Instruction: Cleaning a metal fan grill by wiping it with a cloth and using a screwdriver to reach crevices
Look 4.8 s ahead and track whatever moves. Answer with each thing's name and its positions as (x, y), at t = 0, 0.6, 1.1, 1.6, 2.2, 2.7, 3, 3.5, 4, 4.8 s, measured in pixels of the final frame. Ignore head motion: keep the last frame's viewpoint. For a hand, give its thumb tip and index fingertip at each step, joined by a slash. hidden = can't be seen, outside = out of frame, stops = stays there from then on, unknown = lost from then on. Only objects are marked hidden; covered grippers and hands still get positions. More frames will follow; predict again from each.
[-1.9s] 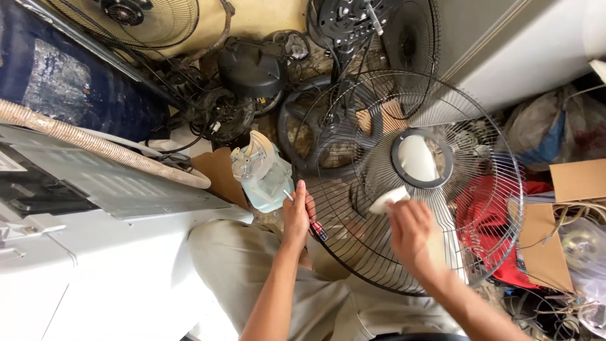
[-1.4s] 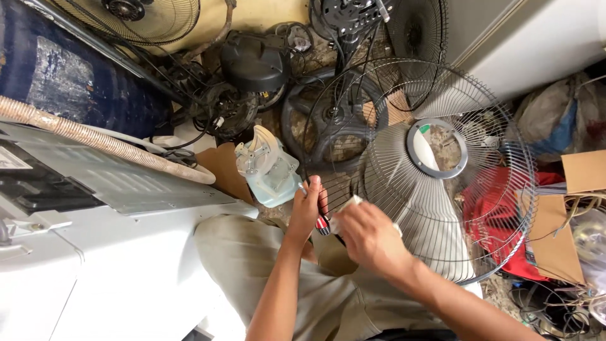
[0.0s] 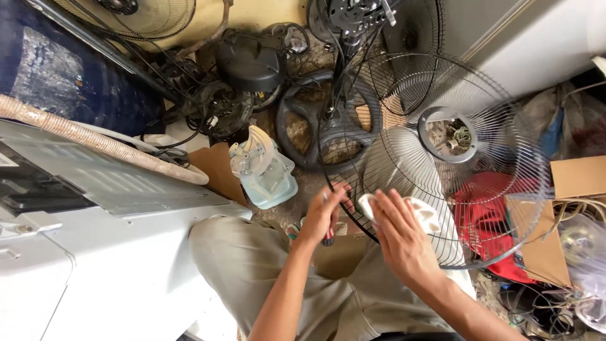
white cloth: (409, 210) (394, 197) (435, 227) (412, 159) (424, 147) (356, 239) (370, 226) (441, 170) (421, 148) (406, 159)
left hand: (340, 187)/(349, 190) (372, 229)/(370, 229) (335, 181)/(340, 187) (342, 185)/(346, 193) (339, 184)/(342, 192) (335, 184)/(337, 192) (337, 187)/(340, 194) (339, 187)/(339, 193) (339, 184)/(344, 193) (342, 185)/(347, 192)
right hand: (380, 228)/(373, 202) (393, 178)/(409, 157) (374, 238)/(366, 209) (411, 157)/(400, 134) (424, 170)/(423, 156) (361, 255)/(356, 248) (385, 234)/(385, 227) (489, 149)/(500, 132) (410, 179)/(419, 179) (369, 207)/(393, 169)

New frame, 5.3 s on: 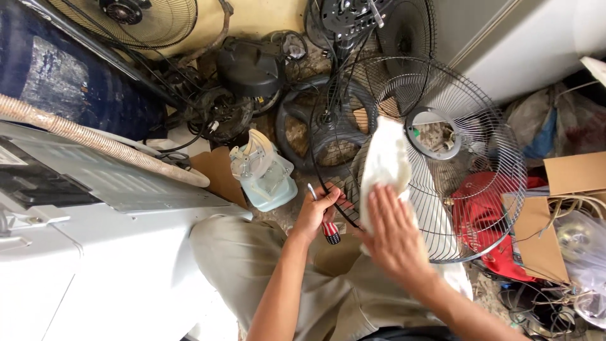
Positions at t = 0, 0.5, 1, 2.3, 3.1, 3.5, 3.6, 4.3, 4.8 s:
white cloth: (386, 170) (403, 141) (379, 164) (394, 145) (391, 162) (398, 160) (399, 156) (363, 181) (372, 182)
screwdriver with red, white and black handle: (329, 227) (334, 227) (332, 231) (329, 212) (339, 231) stops
left hand: (338, 190)/(340, 196) (344, 188)/(348, 195) (341, 192)/(343, 198) (333, 163)/(338, 177) (347, 191)/(351, 202) (362, 198)/(361, 199) (364, 197)/(360, 197) (367, 204)/(360, 202) (363, 205)/(362, 198)
right hand: (355, 231)/(372, 191) (378, 169)/(396, 138) (352, 224)/(367, 180) (377, 182)/(388, 145) (347, 213)/(351, 162) (373, 182)/(372, 156) (384, 175)/(380, 164) (361, 182)/(358, 151) (348, 157)/(348, 115)

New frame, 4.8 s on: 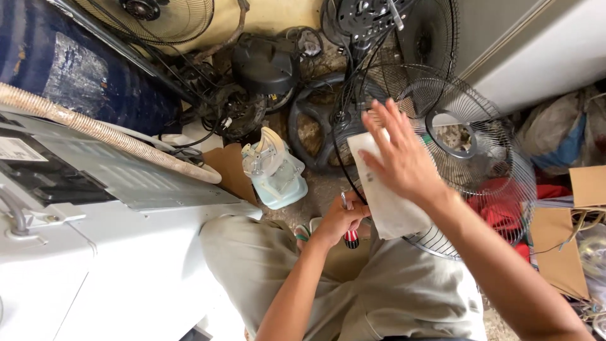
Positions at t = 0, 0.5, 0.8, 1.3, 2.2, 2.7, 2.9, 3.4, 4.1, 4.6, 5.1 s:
black wire fan grill: (436, 158) (448, 154) (445, 151) (430, 167) (435, 169) (441, 171) (438, 170) (436, 170) (428, 172) (436, 167) (439, 169)
white cloth: (384, 189) (377, 166) (411, 188) (424, 179) (424, 175) (369, 217) (374, 210) (416, 185) (423, 179) (403, 194) (374, 212)
screwdriver with red, white and black handle: (350, 234) (346, 196) (352, 213) (348, 231) (343, 227) stops
left hand: (374, 211)/(373, 204) (342, 163)/(342, 174) (349, 167)/(356, 179) (347, 186)/(356, 199) (346, 185)/(355, 198) (343, 183)/(349, 197) (346, 185)/(354, 198) stops
right hand: (361, 163)/(362, 120) (355, 194)/(354, 160) (395, 173)/(388, 150) (426, 156)/(418, 140) (419, 172)/(415, 165) (371, 240)/(362, 229) (370, 242)/(364, 222) (410, 178)/(406, 155) (431, 190)/(420, 173) (423, 207)/(413, 203) (370, 234)/(374, 235)

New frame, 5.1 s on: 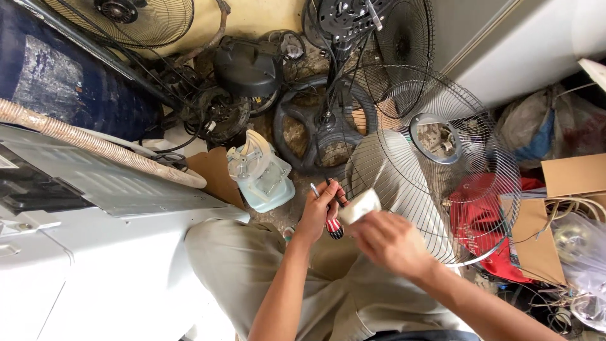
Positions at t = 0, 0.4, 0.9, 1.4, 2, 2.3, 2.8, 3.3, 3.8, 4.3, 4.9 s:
white cloth: (361, 207) (402, 152) (410, 157) (390, 191) (387, 197) (395, 190) (411, 215) (384, 178) (391, 183) (359, 175) (383, 154)
screwdriver with red, white and black handle: (331, 224) (333, 224) (332, 224) (332, 224) (331, 224) (333, 223) (333, 225) (332, 223) (331, 223) (330, 207) (340, 232)
left hand: (335, 181)/(342, 193) (337, 181)/(345, 193) (336, 182)/(344, 193) (336, 183)/(343, 193) (337, 182)/(345, 193) (338, 182)/(346, 191) (339, 182)/(345, 197) (339, 182)/(347, 192) (338, 181)/(346, 192) (328, 165)/(333, 167) (351, 192)/(350, 196)
right hand: (357, 229)/(361, 229) (410, 180)/(415, 161) (415, 188)/(422, 171) (391, 204)/(390, 188) (391, 145)/(400, 134) (410, 145)/(414, 139) (408, 183)/(393, 169) (363, 186)/(376, 150) (361, 161)/(359, 145) (339, 198)/(353, 160) (362, 173)/(380, 135)

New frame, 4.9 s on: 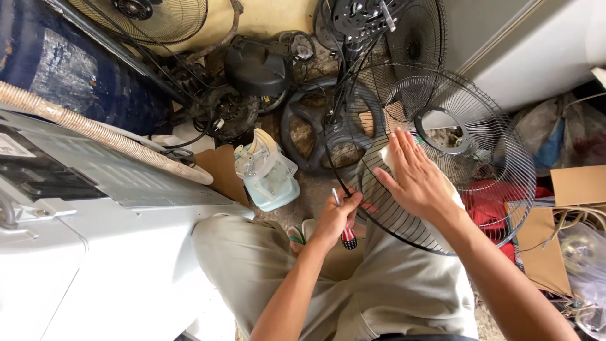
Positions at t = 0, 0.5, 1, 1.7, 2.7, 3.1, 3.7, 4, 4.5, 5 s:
black wire fan grill: (433, 155) (434, 154) (429, 157) (421, 166) (423, 161) (428, 159) (429, 155) (425, 154) stops
white cloth: (393, 156) (440, 218) (429, 211) (452, 222) (402, 204) (407, 211) (408, 223) (425, 172) (415, 211) (446, 213)
screwdriver with red, white and black handle: (347, 233) (346, 224) (355, 237) (336, 243) (339, 218) (339, 219) (340, 224) (343, 228) (334, 225) (342, 233)
left hand: (358, 193)/(357, 197) (347, 179)/(352, 185) (364, 197)/(366, 202) (359, 214)/(357, 214) (332, 173)/(336, 183) (333, 174)/(337, 185) (341, 180)/(345, 192) (348, 184)/(352, 196) (341, 183)/(346, 187) (356, 200)/(355, 203)
right hand: (371, 174)/(390, 138) (355, 212)/(366, 167) (403, 222)/(394, 205) (395, 196)/(390, 174) (391, 220)/(379, 201) (391, 219)/(382, 216) (382, 237)/(370, 227) (419, 182)/(416, 183) (389, 221)/(385, 220) (387, 188)/(384, 189)

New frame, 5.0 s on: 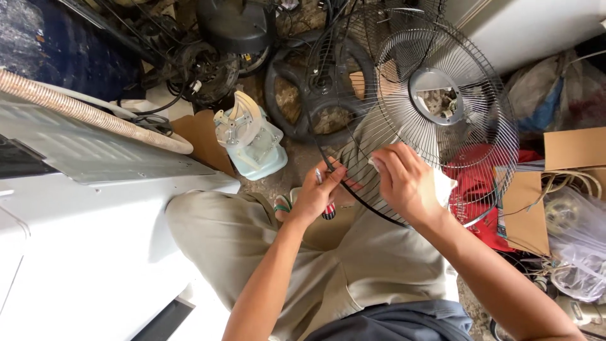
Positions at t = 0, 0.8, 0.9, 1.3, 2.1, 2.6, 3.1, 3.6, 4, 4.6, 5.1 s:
black wire fan grill: (417, 117) (413, 117) (413, 118) (414, 120) (410, 123) (406, 124) (402, 123) (403, 123) (403, 123) (404, 124) (409, 120)
white cloth: (437, 185) (402, 179) (402, 179) (397, 142) (368, 159) (392, 140) (377, 147) (374, 155) (381, 155) (382, 153) (380, 141)
screwdriver with red, white and black handle: (328, 206) (323, 190) (323, 193) (324, 196) (325, 200) (327, 204) (326, 203) (327, 204) (327, 204) (327, 204) (332, 187)
left hand: (342, 170)/(342, 174) (325, 146)/(331, 140) (329, 149)/(333, 143) (336, 157)/(334, 153) (339, 167)/(339, 160) (347, 172)/(346, 164) (351, 171)/(349, 163) (351, 174)/(349, 166) (356, 176)/(354, 167) (350, 176)/(350, 168) (363, 193)/(360, 185)
right hand: (376, 158)/(373, 159) (363, 190)/(353, 177) (372, 190)/(358, 179) (401, 157)/(392, 152) (367, 173)/(358, 168) (381, 147)/(380, 143) (370, 148)/(365, 140) (362, 156)/(365, 145) (373, 161)/(367, 145) (377, 154)/(374, 147) (374, 139)/(372, 133)

